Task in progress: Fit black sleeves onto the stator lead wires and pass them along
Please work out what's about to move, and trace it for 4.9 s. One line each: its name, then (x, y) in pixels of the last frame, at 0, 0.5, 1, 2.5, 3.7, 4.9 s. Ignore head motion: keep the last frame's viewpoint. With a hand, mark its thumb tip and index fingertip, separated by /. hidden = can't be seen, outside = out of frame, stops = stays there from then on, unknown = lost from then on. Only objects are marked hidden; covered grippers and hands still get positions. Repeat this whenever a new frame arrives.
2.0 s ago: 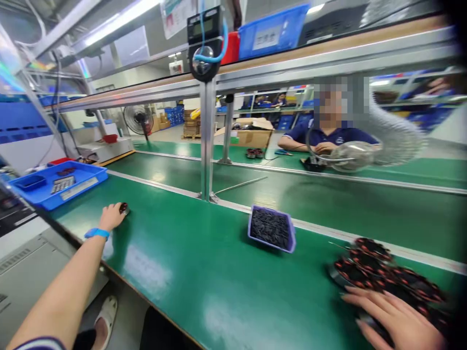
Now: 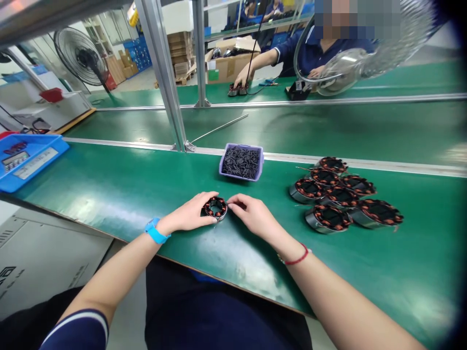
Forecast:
copper-wound stator: (215, 209) (227, 212) (304, 205) stops
copper-wound stator: hidden (87, 209) (87, 209) (213, 226) (208, 226) (216, 219)
small black sleeves: (228, 203) (239, 193) (245, 199) (225, 215) (222, 219) hidden
left hand: (215, 222)/(219, 195) (230, 225)/(236, 201) (239, 192)/(233, 189) (220, 230)/(221, 234) (217, 218)/(218, 224) unknown
right hand: (230, 205)/(226, 207) (242, 195)/(238, 196) (250, 205)/(242, 201) (225, 210)/(227, 211) (222, 215)/(225, 220) (214, 205)/(216, 209)

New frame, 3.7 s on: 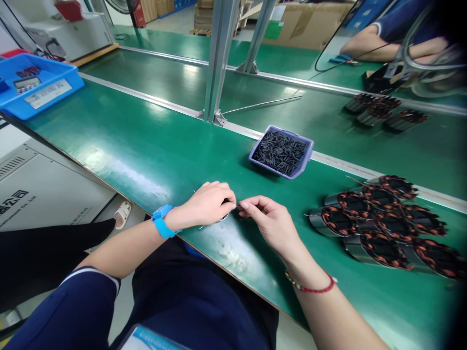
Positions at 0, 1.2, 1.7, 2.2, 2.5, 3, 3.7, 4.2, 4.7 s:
copper-wound stator: (222, 209) (232, 204) (229, 202) (228, 212) (232, 221) (224, 233) (326, 223) (310, 205) (310, 205)
right hand: (242, 203)/(241, 207) (234, 188)/(234, 193) (230, 197)/(233, 196) (257, 203)/(252, 204) (256, 217)/(256, 216) (242, 240)/(227, 206) (460, 272)/(438, 243) (413, 239)/(418, 212) (302, 246)/(349, 226)

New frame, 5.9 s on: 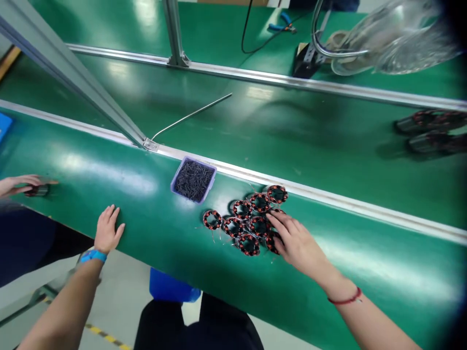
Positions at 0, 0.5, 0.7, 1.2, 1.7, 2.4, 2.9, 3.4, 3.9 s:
copper-wound stator: (233, 227) (233, 227) (233, 227) (233, 227) (239, 232) (264, 216) (267, 211) (266, 211) (264, 214)
copper-wound stator: (212, 220) (212, 220) (212, 220) (212, 220) (216, 218) (239, 216) (242, 212) (240, 213) (238, 214)
bunch of four copper-wound stators: (271, 219) (270, 218) (278, 222) (282, 211) (310, 251) (319, 263) (377, 163) (424, 105) (463, 123)
pair of copper-wound stators: (250, 206) (250, 206) (250, 206) (250, 206) (249, 204) (251, 197) (256, 192) (255, 191) (253, 196)
copper-wound stator: (249, 244) (249, 244) (249, 244) (249, 244) (249, 244) (249, 244) (249, 244) (249, 244) (262, 272)
left hand: (124, 222)/(120, 207) (122, 223)/(119, 207) (121, 222)/(118, 207) (225, 252)/(223, 233) (230, 230)/(239, 207) (267, 218)/(262, 194) (268, 205)/(266, 197) (263, 203)/(263, 197) (266, 207)/(262, 200)
right hand: (278, 235)/(269, 215) (278, 234)/(262, 231) (287, 239)/(272, 233) (293, 220)/(276, 216) (313, 264)/(295, 251) (324, 271)/(299, 254) (367, 173)/(352, 164) (394, 120)/(392, 114) (263, 284)/(252, 265)

